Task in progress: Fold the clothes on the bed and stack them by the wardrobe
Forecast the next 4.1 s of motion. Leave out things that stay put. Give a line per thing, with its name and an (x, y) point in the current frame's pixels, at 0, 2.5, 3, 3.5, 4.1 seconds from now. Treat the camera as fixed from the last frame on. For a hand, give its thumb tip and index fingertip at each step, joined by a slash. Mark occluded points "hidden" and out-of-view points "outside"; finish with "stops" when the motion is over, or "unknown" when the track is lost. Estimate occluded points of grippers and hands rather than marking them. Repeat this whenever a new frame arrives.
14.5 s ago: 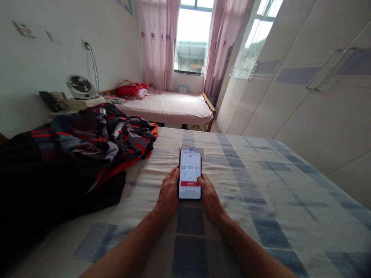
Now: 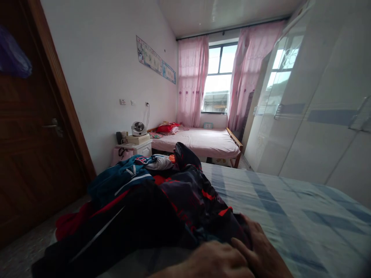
black, gray and red patterned hooded jacket: (180, 208) (160, 204) (232, 209) (248, 238) (246, 235)
right hand: (238, 238)/(237, 214) (211, 193)/(209, 195) outside (329, 217)/(323, 208) (262, 240)/(253, 229)

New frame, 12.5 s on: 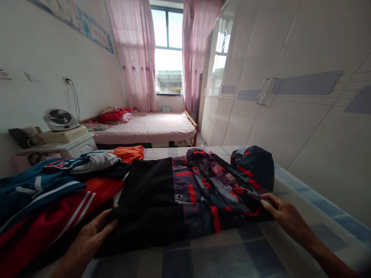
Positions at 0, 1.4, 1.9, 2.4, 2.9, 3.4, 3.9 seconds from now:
black, gray and red patterned hooded jacket: (188, 197) (195, 190) (202, 176) (201, 179) (192, 194) (188, 193) (188, 193)
left hand: (120, 220)/(122, 212) (160, 176)/(165, 176) (192, 151)/(189, 150) (185, 142)/(183, 132) (142, 212)/(147, 194) (137, 210)/(141, 213) (159, 215)/(163, 196)
right hand: (261, 200)/(258, 201) (220, 195)/(218, 200) unknown

